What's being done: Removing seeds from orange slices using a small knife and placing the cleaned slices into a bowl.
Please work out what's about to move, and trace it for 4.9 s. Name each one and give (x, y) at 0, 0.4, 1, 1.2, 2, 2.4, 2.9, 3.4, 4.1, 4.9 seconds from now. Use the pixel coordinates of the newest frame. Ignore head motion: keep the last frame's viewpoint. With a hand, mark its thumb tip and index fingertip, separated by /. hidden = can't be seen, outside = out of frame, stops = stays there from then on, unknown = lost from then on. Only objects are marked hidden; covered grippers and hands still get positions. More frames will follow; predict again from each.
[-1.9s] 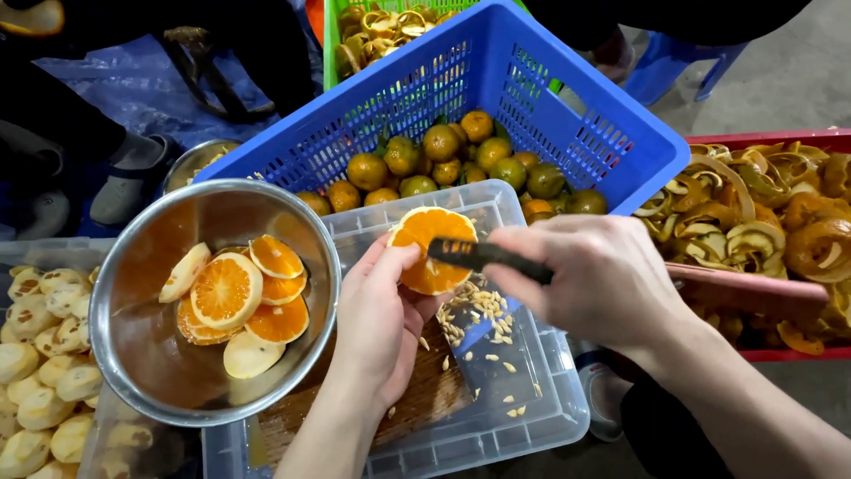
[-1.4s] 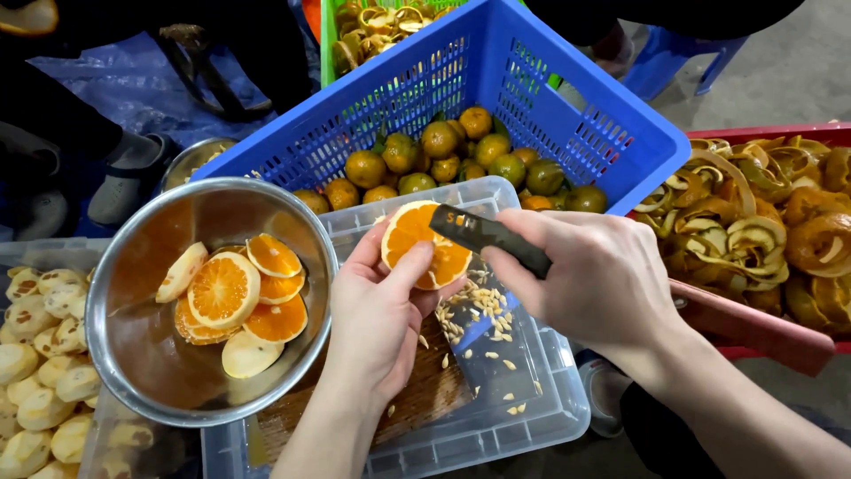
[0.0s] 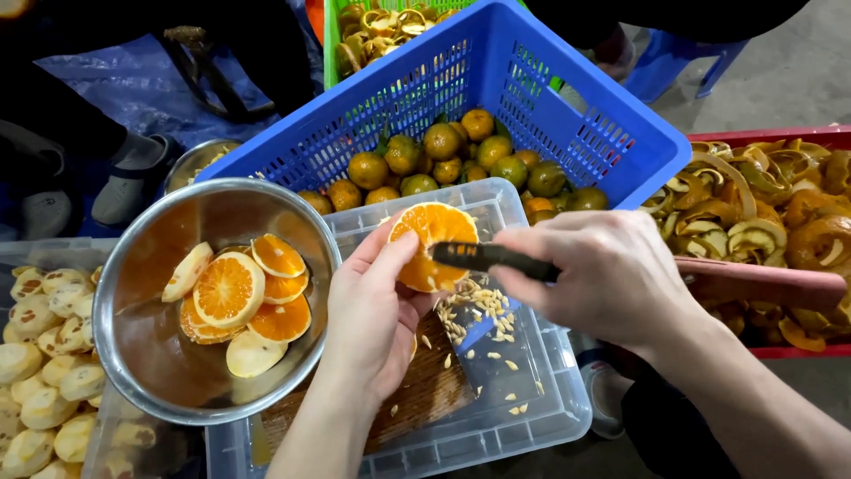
knife with dark blade and reddish handle: (508, 258) (514, 237) (509, 242) (508, 245) (503, 246) (510, 250) (509, 265) (514, 241) (513, 248) (512, 276)
round peeled orange slice: (433, 246) (436, 245) (436, 248) (435, 250) (432, 251) (442, 259) (443, 245) (444, 249) (445, 255) (450, 257)
left hand: (411, 236)/(417, 213) (432, 247)/(430, 215) (435, 248)/(427, 211) (433, 248)/(421, 210) (428, 246)/(416, 208) (431, 248)/(431, 217) (432, 256)/(422, 215) (436, 254)/(428, 214) (432, 254)/(425, 214) (431, 263)/(434, 219)
right hand: (503, 268)/(494, 258) (512, 246)/(507, 237) (502, 252)/(514, 242) (501, 257)/(503, 247) (492, 256)/(493, 243) (502, 257)/(500, 235) (507, 274)/(503, 270) (513, 250)/(513, 247) (505, 256)/(496, 240) (511, 282)/(519, 290)

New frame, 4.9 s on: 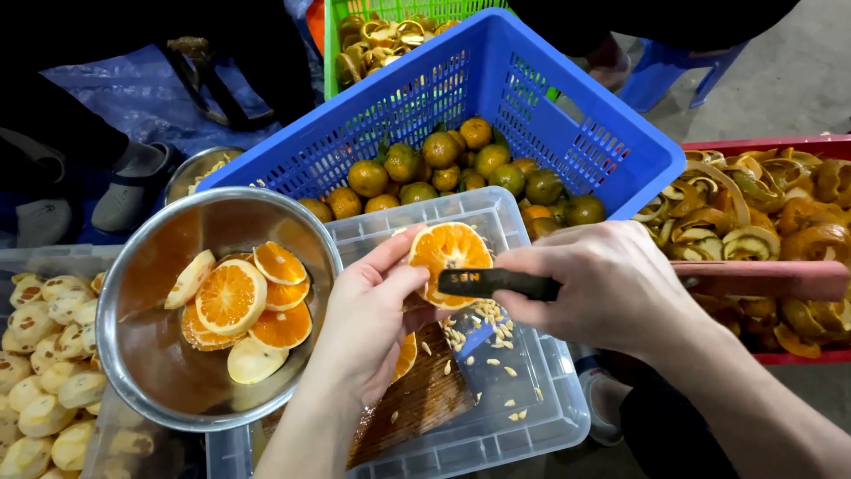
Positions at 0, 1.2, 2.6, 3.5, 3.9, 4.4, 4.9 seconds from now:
knife with dark blade and reddish handle: (511, 282) (511, 271) (522, 240) (507, 263) (518, 256) (533, 239) (523, 281)
right hand: (509, 287)/(517, 296) (507, 274)/(505, 280) (511, 255)/(513, 231) (507, 272)/(506, 268) (510, 272)/(495, 259) (521, 253)/(524, 244) (519, 294)/(514, 282)

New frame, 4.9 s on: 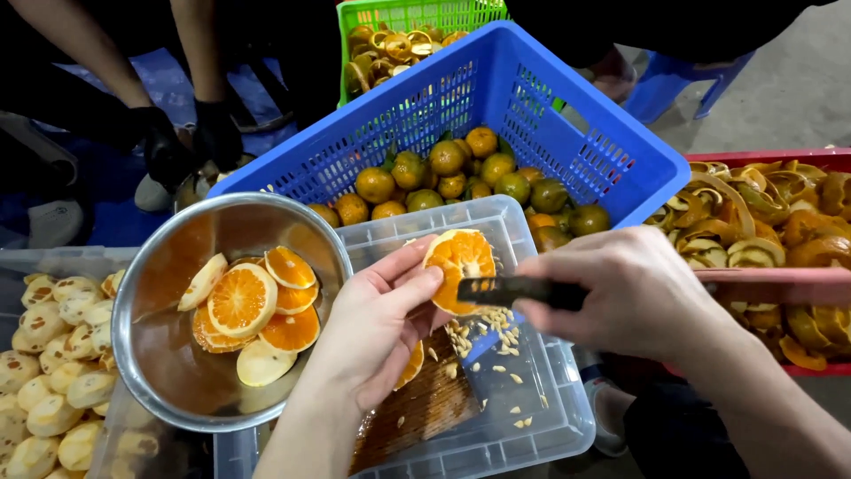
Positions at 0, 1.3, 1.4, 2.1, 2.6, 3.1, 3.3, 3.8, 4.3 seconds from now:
knife with dark blade and reddish handle: (529, 290) (517, 273) (517, 286) (528, 269) (536, 256) (523, 265) (520, 269) (519, 273) (524, 263)
left hand: (438, 273)/(441, 242) (443, 264)/(462, 258) (440, 262)/(460, 259) (439, 263)/(461, 248) (450, 276)/(456, 251) (447, 272)/(447, 241) (445, 272)/(444, 240) (443, 276)/(441, 241) (430, 259)/(448, 243)
right hand: (525, 303)/(520, 291) (514, 277)/(512, 275) (515, 291)/(520, 300) (522, 279)/(516, 258) (525, 271)/(522, 246) (521, 277)/(510, 257) (519, 279)/(512, 262) (512, 281)/(515, 278) (517, 274)/(511, 258)

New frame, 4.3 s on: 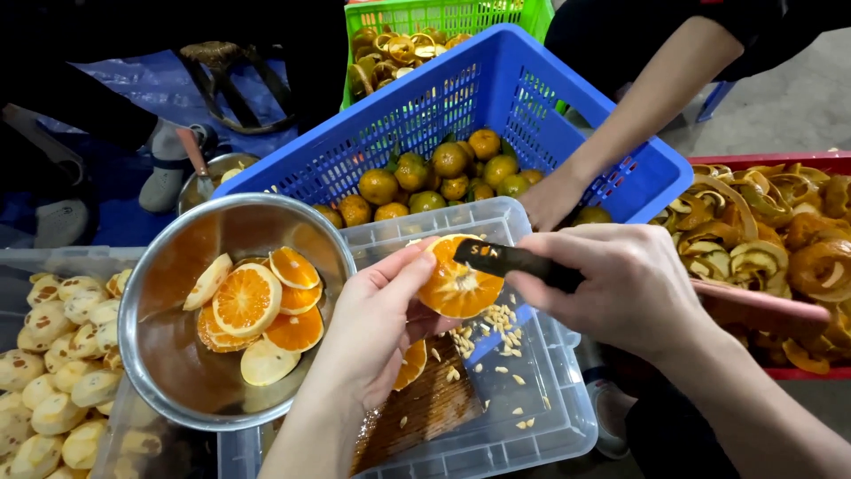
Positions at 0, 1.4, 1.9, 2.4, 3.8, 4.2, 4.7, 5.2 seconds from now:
knife with dark blade and reddish handle: (525, 263) (519, 288) (518, 281) (521, 274) (528, 292) (524, 319) (529, 312) (499, 319)
round peeled orange slice: (460, 275) (463, 282) (464, 282) (467, 284) (464, 312) (464, 317) (457, 309) (422, 280)
left hand: (432, 259)/(450, 244) (447, 272)/(458, 256) (445, 270)/(453, 257) (445, 268)/(458, 262) (452, 285)/(467, 288) (453, 290)/(467, 289) (444, 283)/(458, 280) (392, 257)/(411, 250)
right hand: (518, 275)/(513, 259) (522, 294)/(510, 295) (518, 289)/(504, 282) (521, 282)/(512, 270) (523, 297)/(531, 294) (521, 314)/(525, 316) (533, 310)/(529, 315) (533, 322)/(523, 328)

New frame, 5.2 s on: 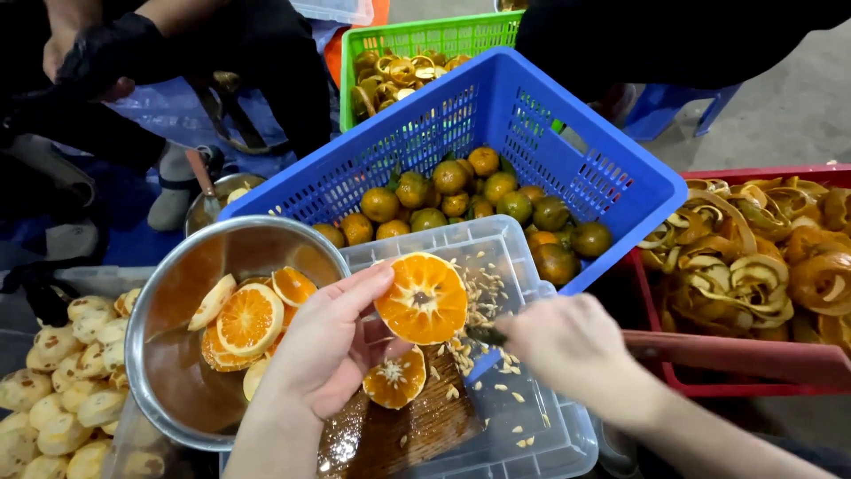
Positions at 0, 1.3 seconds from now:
knife with dark blade and reddish handle: (499, 335) (541, 290)
round peeled orange slice: (422, 298) (462, 288)
left hand: (391, 275)/(410, 269) (437, 311)/(406, 256)
right hand: (533, 338)/(523, 344) (497, 301)/(490, 283)

